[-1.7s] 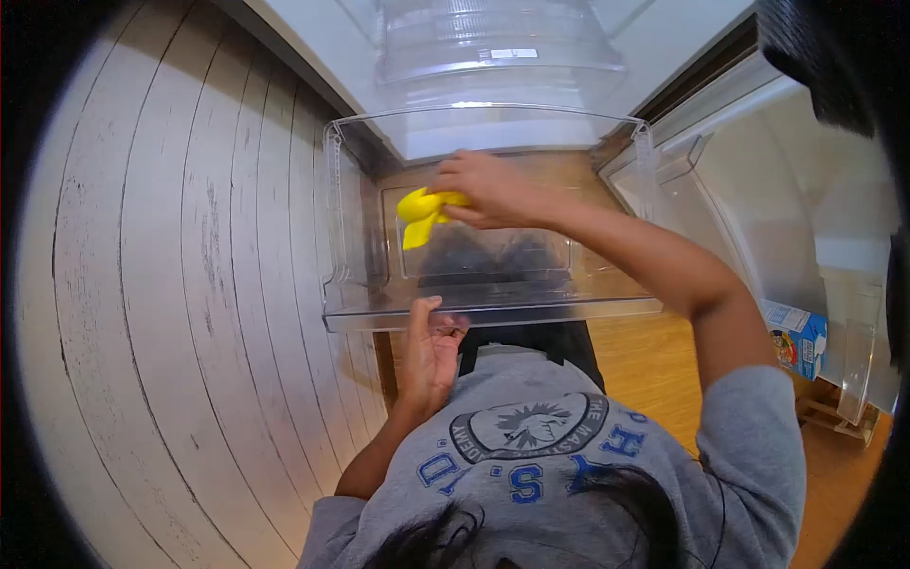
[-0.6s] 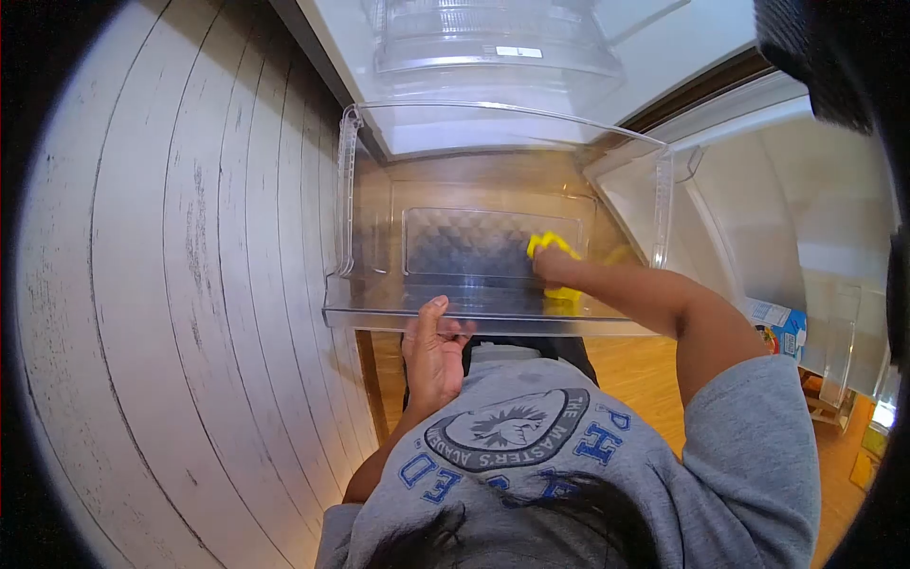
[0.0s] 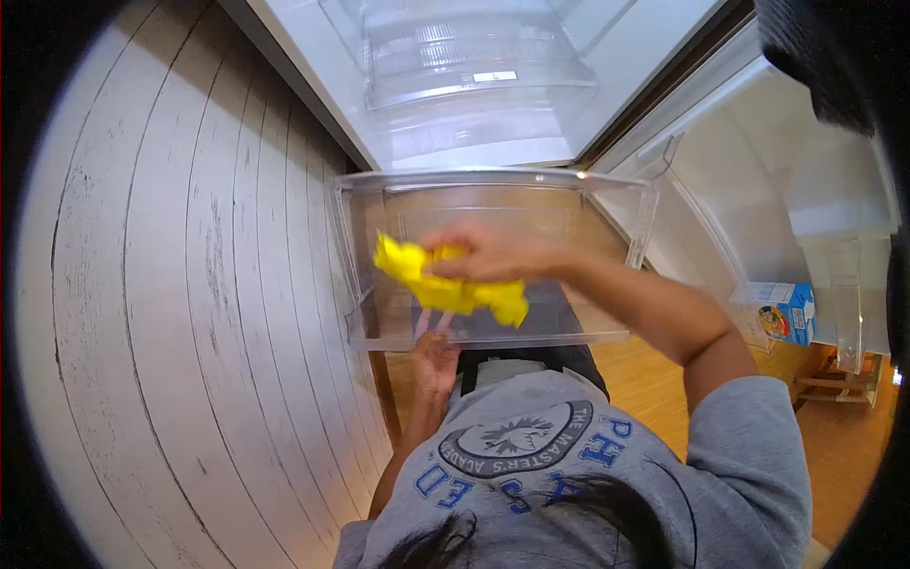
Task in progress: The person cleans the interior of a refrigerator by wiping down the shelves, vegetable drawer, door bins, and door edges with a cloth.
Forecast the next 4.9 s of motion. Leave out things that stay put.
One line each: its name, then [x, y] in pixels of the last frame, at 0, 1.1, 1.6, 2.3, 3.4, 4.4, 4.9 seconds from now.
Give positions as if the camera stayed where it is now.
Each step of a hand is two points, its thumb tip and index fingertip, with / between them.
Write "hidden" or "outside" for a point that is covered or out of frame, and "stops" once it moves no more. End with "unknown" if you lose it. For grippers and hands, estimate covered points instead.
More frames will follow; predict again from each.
yellow cloth: [448, 284] [399, 192] [557, 198] [580, 217] [598, 182] [587, 201] [416, 204]
clear plastic vegetable drawer: [491, 259] [464, 265] [481, 273] [481, 275] [442, 254] [453, 246] [477, 260]
left hand: [438, 333]/[433, 309] [423, 348]/[421, 309] [427, 350]/[423, 310] [423, 352]/[422, 319] [432, 324]/[417, 336] [469, 307]/[441, 312] [495, 292]/[463, 308]
right hand: [430, 268]/[419, 256] [409, 194]/[414, 194] [568, 206]/[572, 205] [590, 222]/[573, 208] [591, 215]/[572, 198] [579, 235]/[567, 223] [428, 201]/[401, 192]

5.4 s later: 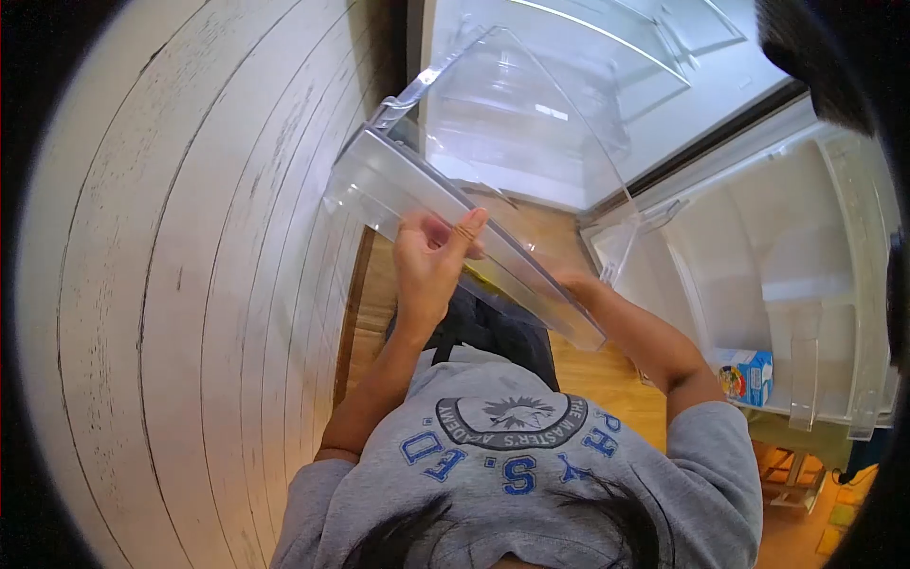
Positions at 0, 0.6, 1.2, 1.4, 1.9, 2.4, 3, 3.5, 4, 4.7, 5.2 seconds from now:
yellow cloth: [481, 280] [596, 256] [575, 269] [579, 241] [559, 285] [484, 282] [427, 267] [595, 310] [569, 284] [582, 187] [548, 166]
clear plastic vegetable drawer: [491, 199] [528, 213] [523, 267] [523, 269] [516, 263] [517, 259] [519, 250] [522, 252] [529, 232] [518, 199] [495, 167]
left hand: [480, 217]/[453, 231] [498, 154]/[482, 160] [519, 286]/[527, 234] [519, 282]/[538, 226] [543, 259]/[560, 204] [531, 264]/[548, 209] [531, 258]/[547, 206] [524, 264]/[547, 213] [519, 286]/[557, 241] [512, 234]/[548, 189] [514, 212]/[539, 183]
right hand: [505, 280]/[498, 274] [596, 300]/[586, 250] [579, 300]/[565, 271] [581, 289]/[576, 254] [527, 301]/[547, 273] [486, 311]/[469, 292] [416, 300]/[394, 281] [586, 326]/[575, 316] [538, 279]/[535, 284] [574, 158]/[571, 167] [510, 164]/[514, 159]

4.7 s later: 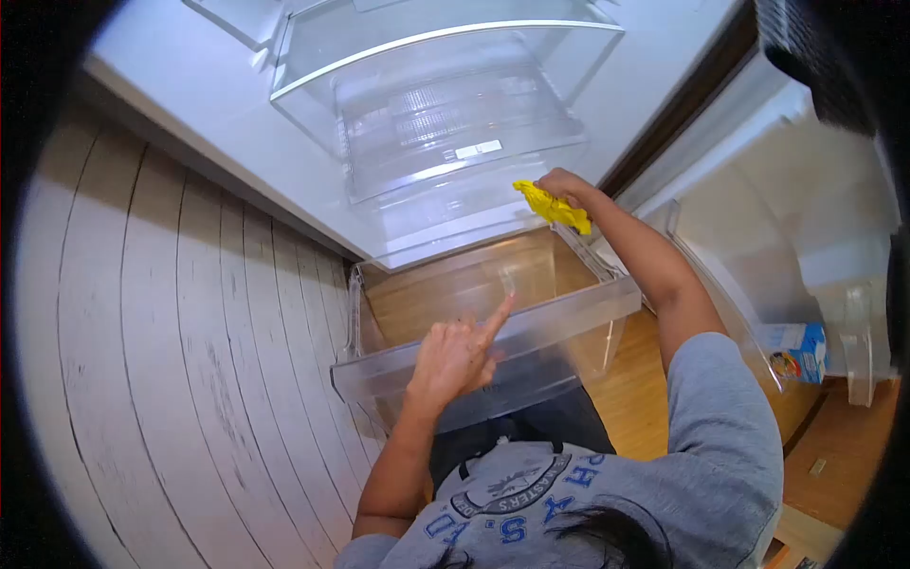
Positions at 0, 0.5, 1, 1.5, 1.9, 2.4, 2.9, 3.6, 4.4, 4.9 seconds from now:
yellow cloth: [555, 208] [510, 178] [406, 240] [505, 212] [520, 197] [636, 380] [575, 402] [539, 308] [531, 289] [528, 281]
clear plastic vegetable drawer: [481, 320] [441, 264] [442, 264] [453, 270] [465, 306] [495, 353] [513, 328] [510, 258] [496, 243] [491, 239]
left hand: [493, 358]/[508, 293] [485, 326]/[498, 275] [477, 321]/[497, 277] [476, 334]/[489, 288] [489, 356]/[475, 320] [505, 379]/[499, 354] [519, 360]/[519, 336] [511, 301]/[509, 282] [501, 280]/[501, 266] [493, 270]/[496, 256]
right hand: [530, 179]/[532, 190] [472, 198]/[473, 189] [423, 245]/[411, 249] [512, 220]/[501, 215] [527, 192]/[524, 187] [667, 329]/[649, 341] [592, 356]/[572, 364] [569, 260]/[540, 275] [561, 252]/[545, 251] [562, 245]/[543, 245]

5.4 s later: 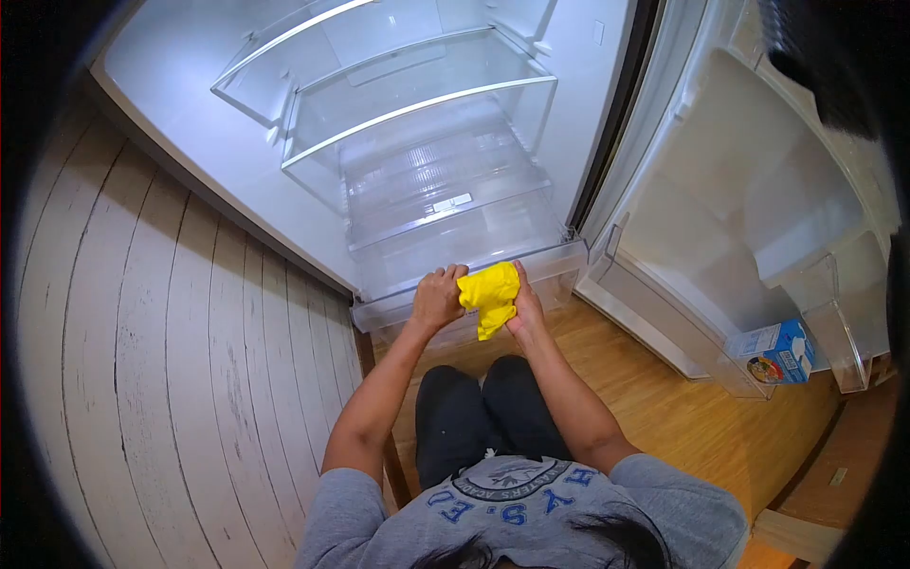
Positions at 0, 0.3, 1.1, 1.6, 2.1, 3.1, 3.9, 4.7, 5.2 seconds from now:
yellow cloth: [489, 294] [486, 276] [470, 236] [508, 342] [554, 390] [618, 419] [655, 245] [731, 352] [636, 268]
clear plastic vegetable drawer: [462, 266] [458, 254] [452, 243] [448, 233] stops
blue and white milk carton: [771, 356] [771, 356] [771, 356] [771, 356] [778, 350] [595, 344] [503, 377] [434, 334] [398, 345]
left hand: [462, 293]/[464, 275] [455, 277]/[461, 258] [446, 341]/[438, 316] [483, 325]/[485, 311] [546, 369]/[550, 356] [621, 414]/[606, 385] [494, 375]/[481, 334] [437, 343]/[384, 316] [407, 345]/[379, 345]
right hand: [518, 262]/[502, 265] [513, 245]/[497, 249] [500, 206]/[479, 215] [535, 329]/[523, 326] [782, 376]/[813, 341] [646, 434]/[681, 365] [683, 232]/[678, 222] [723, 358]/[726, 333] [629, 263]/[635, 253]

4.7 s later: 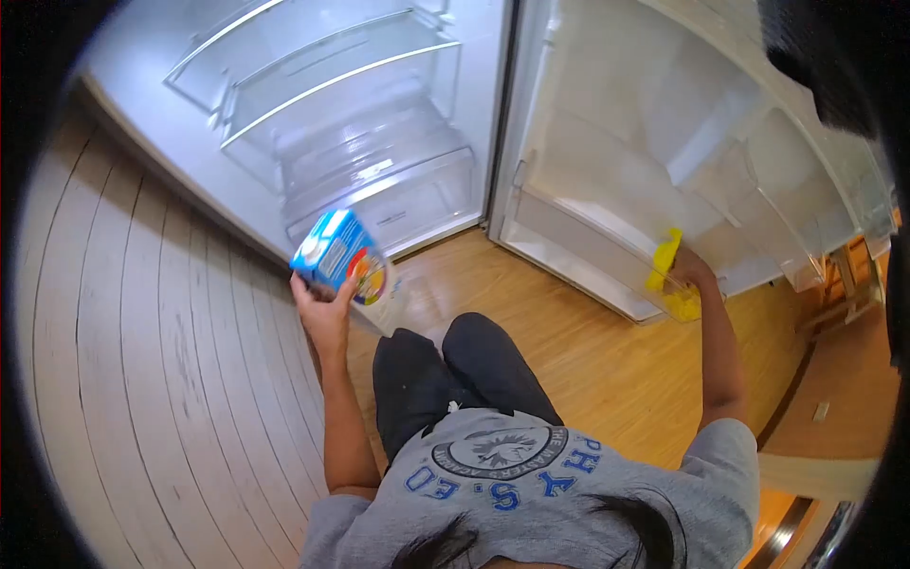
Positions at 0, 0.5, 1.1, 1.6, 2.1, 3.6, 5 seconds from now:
yellow cloth: [670, 277] [551, 200] [613, 203] [626, 134] [634, 139] [779, 204] [603, 228]
blue and white milk carton: [351, 270] [336, 312] stops
refrigerator door: [668, 156] [668, 156] [668, 156] [675, 112] [674, 121] [676, 129] [652, 142]
left hand: [352, 275]/[305, 257] [344, 307]/[318, 311] [385, 321]/[357, 315] [591, 221]/[580, 209] [591, 221]/[576, 215] [762, 197]/[764, 183] [559, 205]/[539, 186]
right hand: [662, 284]/[661, 260] [542, 196]/[548, 188] [624, 214]/[621, 204] [608, 149]/[599, 128] [624, 162]/[618, 139] [755, 184]/[747, 181] [606, 236]/[607, 233]

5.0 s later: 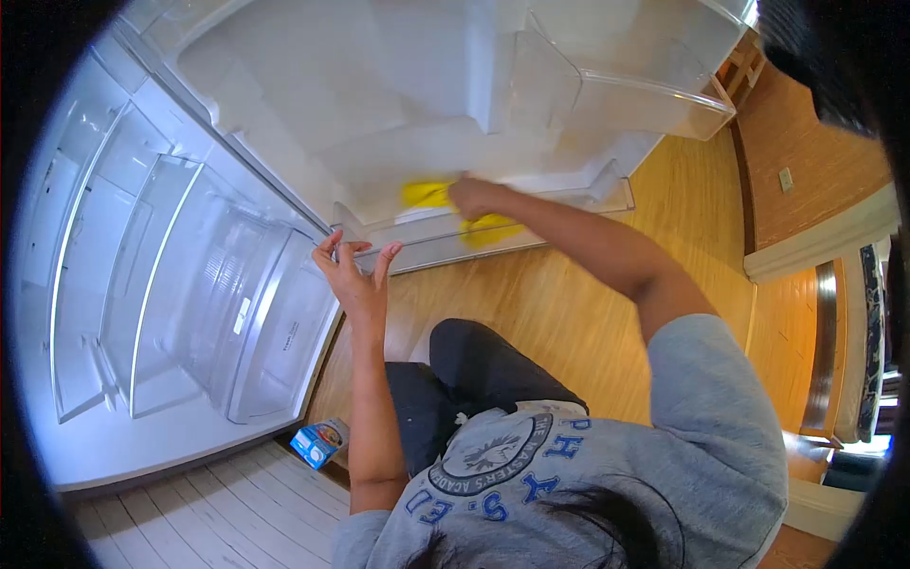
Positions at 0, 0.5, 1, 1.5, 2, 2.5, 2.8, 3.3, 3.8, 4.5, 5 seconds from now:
yellow cloth: [458, 211] [505, 206] [460, 212] [399, 215] [463, 326] [426, 246] [453, 232] [522, 258] [533, 234] [580, 219] [509, 215]
left hand: [392, 247]/[361, 245] [390, 245]/[363, 239] [395, 245]/[363, 244] [393, 248]/[354, 244] [475, 247]/[458, 230] [464, 235]/[457, 229] [469, 240]/[457, 233] [480, 239]/[459, 236] stops
right hand: [466, 216]/[466, 210] [524, 207]/[516, 197] [419, 232]/[427, 215] [392, 200]/[389, 212] [440, 275]/[431, 267] [436, 268]/[430, 253] [464, 237]/[450, 228] [559, 214]/[545, 209] [560, 209]/[544, 201] [549, 236]/[555, 219] [477, 228]/[495, 196]

